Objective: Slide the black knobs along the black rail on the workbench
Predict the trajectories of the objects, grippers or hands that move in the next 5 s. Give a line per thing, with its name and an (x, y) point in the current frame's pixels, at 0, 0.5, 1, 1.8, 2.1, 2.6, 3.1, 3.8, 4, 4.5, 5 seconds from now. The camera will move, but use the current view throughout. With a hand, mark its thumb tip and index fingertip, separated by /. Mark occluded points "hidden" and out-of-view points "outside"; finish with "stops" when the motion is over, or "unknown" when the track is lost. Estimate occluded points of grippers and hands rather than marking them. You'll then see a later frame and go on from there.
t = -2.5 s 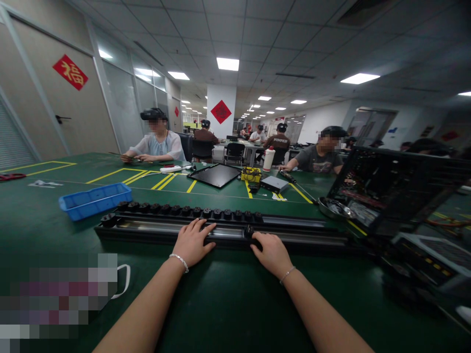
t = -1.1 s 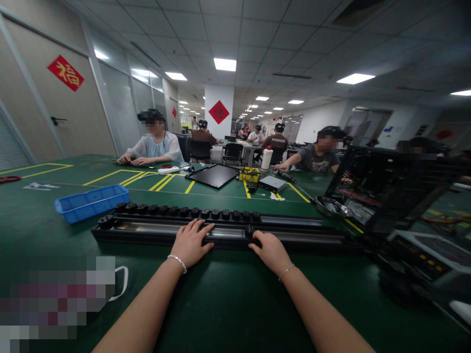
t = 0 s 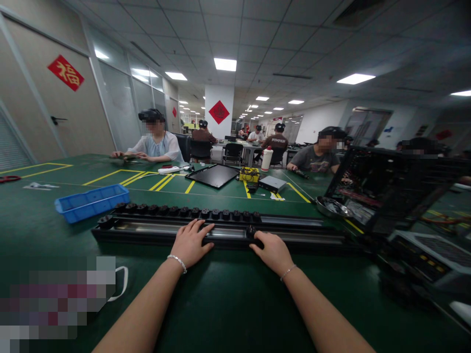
black knob: (251, 232) (254, 232) (255, 232) (258, 231) (258, 231) (258, 231) (264, 232) stops
right hand: (253, 245)/(255, 241) (255, 244)/(257, 242) (255, 244)/(259, 242) (261, 246)/(262, 242) (262, 246)/(262, 242) (262, 245)/(263, 242) (266, 245)/(269, 243) stops

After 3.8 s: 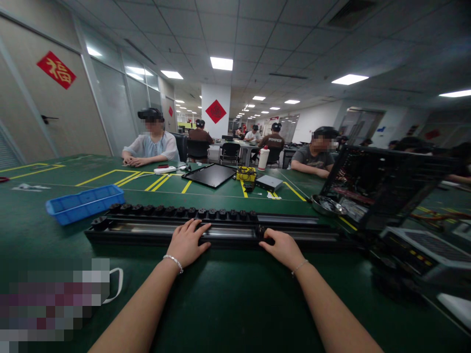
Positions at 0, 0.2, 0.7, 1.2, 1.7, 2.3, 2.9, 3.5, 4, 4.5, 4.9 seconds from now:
black knob: (262, 230) (263, 231) (262, 230) (263, 230) (267, 232) (268, 232) (271, 232) (271, 232) (273, 232) (275, 232) (277, 232)
right hand: (262, 243)/(265, 242) (262, 243)/(265, 242) (262, 243)/(266, 242) (263, 243)/(267, 242) (267, 243)/(273, 243) (269, 243)/(273, 243) (272, 243)/(278, 243) (272, 244)/(277, 243) (273, 244)/(279, 243) (275, 243)/(281, 243) (278, 244)/(283, 244)

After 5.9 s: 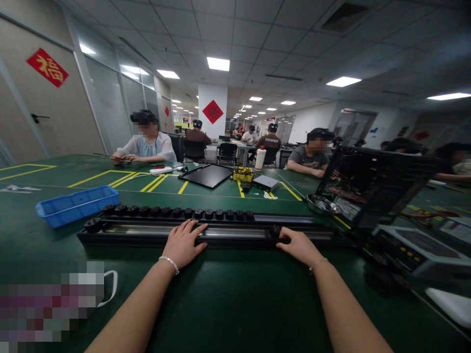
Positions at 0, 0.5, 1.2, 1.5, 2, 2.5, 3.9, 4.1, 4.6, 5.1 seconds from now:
right hand: (279, 244)/(282, 242) (279, 244)/(284, 243) (280, 244)/(285, 242) (280, 244)/(285, 242) (280, 244)/(287, 242) (281, 244)/(289, 243) (283, 243)/(292, 242) stops

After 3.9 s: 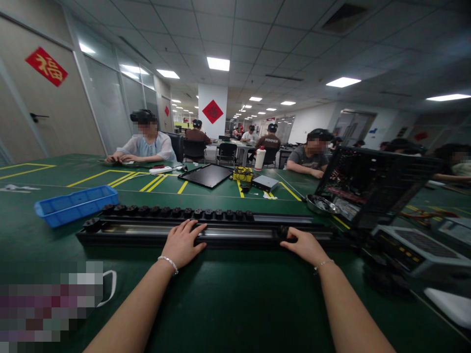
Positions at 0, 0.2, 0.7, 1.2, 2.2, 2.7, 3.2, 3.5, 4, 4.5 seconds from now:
right hand: (283, 243)/(292, 243) (283, 243)/(292, 242) (284, 243)/(292, 242) (283, 242)/(293, 243) (289, 237)/(294, 243) (292, 236)/(292, 242) (285, 231)/(293, 236) (281, 229)/(288, 227) stops

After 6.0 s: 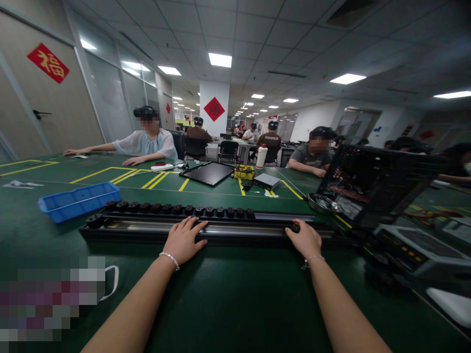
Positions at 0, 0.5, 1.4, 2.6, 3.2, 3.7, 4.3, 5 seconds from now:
black knob: (295, 227) (296, 227) (298, 228) (304, 229) (306, 231) (308, 231) stops
left hand: (204, 240)/(206, 222) (204, 240)/(206, 222) (204, 240)/(206, 222) (206, 239)/(206, 222) (204, 231)/(204, 221) stops
right hand: (289, 228)/(293, 223) (289, 228)/(293, 222) (293, 228)/(295, 223) (297, 229)/(301, 223) (299, 230)/(303, 223) (302, 230)/(304, 223) stops

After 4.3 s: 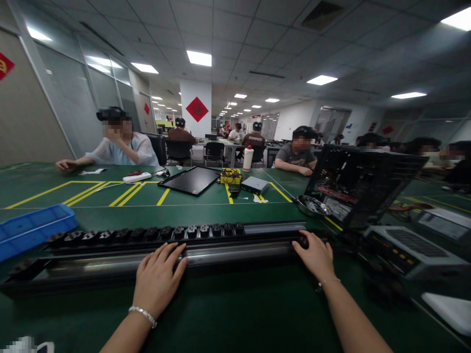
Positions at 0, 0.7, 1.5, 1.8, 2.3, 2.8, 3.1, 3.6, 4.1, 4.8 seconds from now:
black knob: (303, 241) (303, 242) (307, 241) (308, 241) (311, 239) (313, 240) (313, 240) (315, 240) stops
right hand: (296, 242)/(299, 234) (297, 242)/(299, 234) (299, 241)/(304, 235) (300, 241)/(304, 234) (305, 240)/(306, 233) (304, 240)/(309, 233) (305, 240)/(309, 233) (307, 240)/(310, 234) stops

